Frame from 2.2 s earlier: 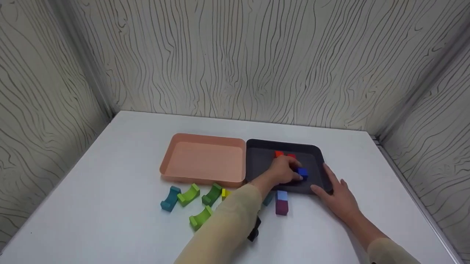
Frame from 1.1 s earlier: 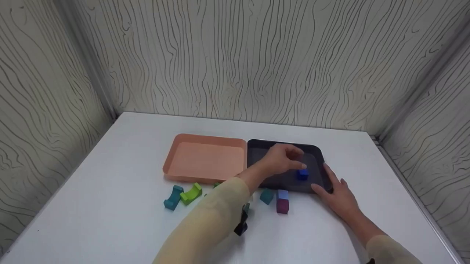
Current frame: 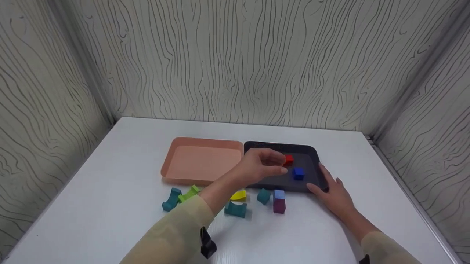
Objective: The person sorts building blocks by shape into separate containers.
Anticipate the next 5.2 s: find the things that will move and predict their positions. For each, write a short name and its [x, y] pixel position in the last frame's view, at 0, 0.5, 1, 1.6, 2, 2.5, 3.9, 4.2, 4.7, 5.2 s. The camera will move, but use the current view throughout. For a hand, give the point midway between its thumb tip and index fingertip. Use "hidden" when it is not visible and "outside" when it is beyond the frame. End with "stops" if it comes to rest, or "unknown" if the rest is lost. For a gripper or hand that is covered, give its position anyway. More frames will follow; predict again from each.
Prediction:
purple cube: [279, 207] [279, 207] [279, 207] [281, 209] [282, 223] stops
left hand: [292, 172] [289, 198] [292, 216] [292, 224] [292, 234] [293, 226] stops

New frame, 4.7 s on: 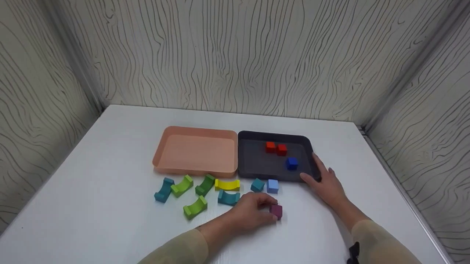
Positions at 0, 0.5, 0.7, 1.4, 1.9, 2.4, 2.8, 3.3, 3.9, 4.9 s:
purple cube: [276, 212] [277, 211] [277, 212] [276, 190] [271, 170] [275, 155] [278, 148] [279, 148] [278, 154] [280, 158]
left hand: [283, 218] [284, 216] [284, 218] [282, 197] [278, 176] [282, 161] [284, 154] [285, 152] [284, 159] [285, 163]

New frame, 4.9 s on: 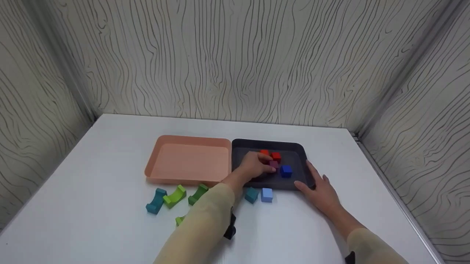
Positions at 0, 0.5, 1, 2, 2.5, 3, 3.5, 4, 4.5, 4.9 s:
left hand: [279, 171] [280, 172] [280, 173] [276, 151] [270, 158] [261, 176] [260, 191] [263, 196] [267, 195] [268, 195]

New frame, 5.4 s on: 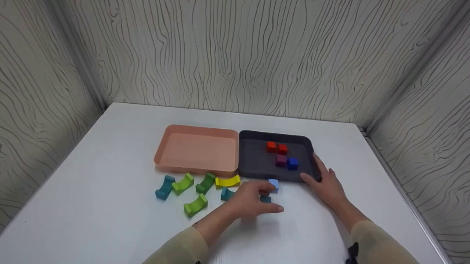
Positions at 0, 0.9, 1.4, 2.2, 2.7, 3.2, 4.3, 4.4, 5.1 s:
teal cube: [265, 199] [271, 213] [271, 212] [271, 213] [271, 206] [267, 174] [268, 140] [267, 138] [263, 137]
left hand: [285, 204] [280, 215] [279, 216] [279, 219] [278, 211] [273, 179] [273, 144] [272, 143] [268, 142]

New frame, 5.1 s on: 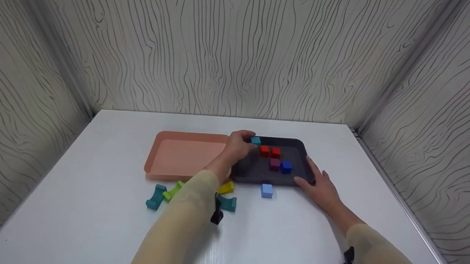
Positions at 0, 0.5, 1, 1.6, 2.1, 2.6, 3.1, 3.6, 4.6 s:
teal cube: [256, 142] [256, 144] [256, 148] [256, 150] stops
left hand: [261, 146] [260, 148] [260, 152] [261, 155] [262, 150] [266, 143] [270, 147] [273, 159] [275, 184]

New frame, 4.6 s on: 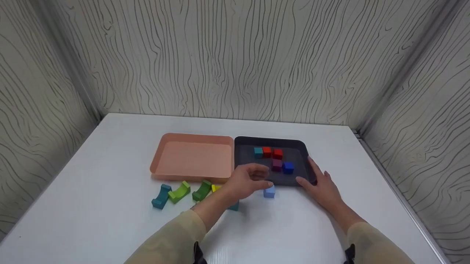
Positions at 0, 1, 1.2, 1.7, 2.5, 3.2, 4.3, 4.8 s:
light blue cube: [269, 191] [270, 191] [271, 192] [277, 200] [278, 205] [278, 204] stops
left hand: [277, 183] [278, 191] [280, 194] [286, 203] [286, 209] [285, 210] [286, 211] [288, 207]

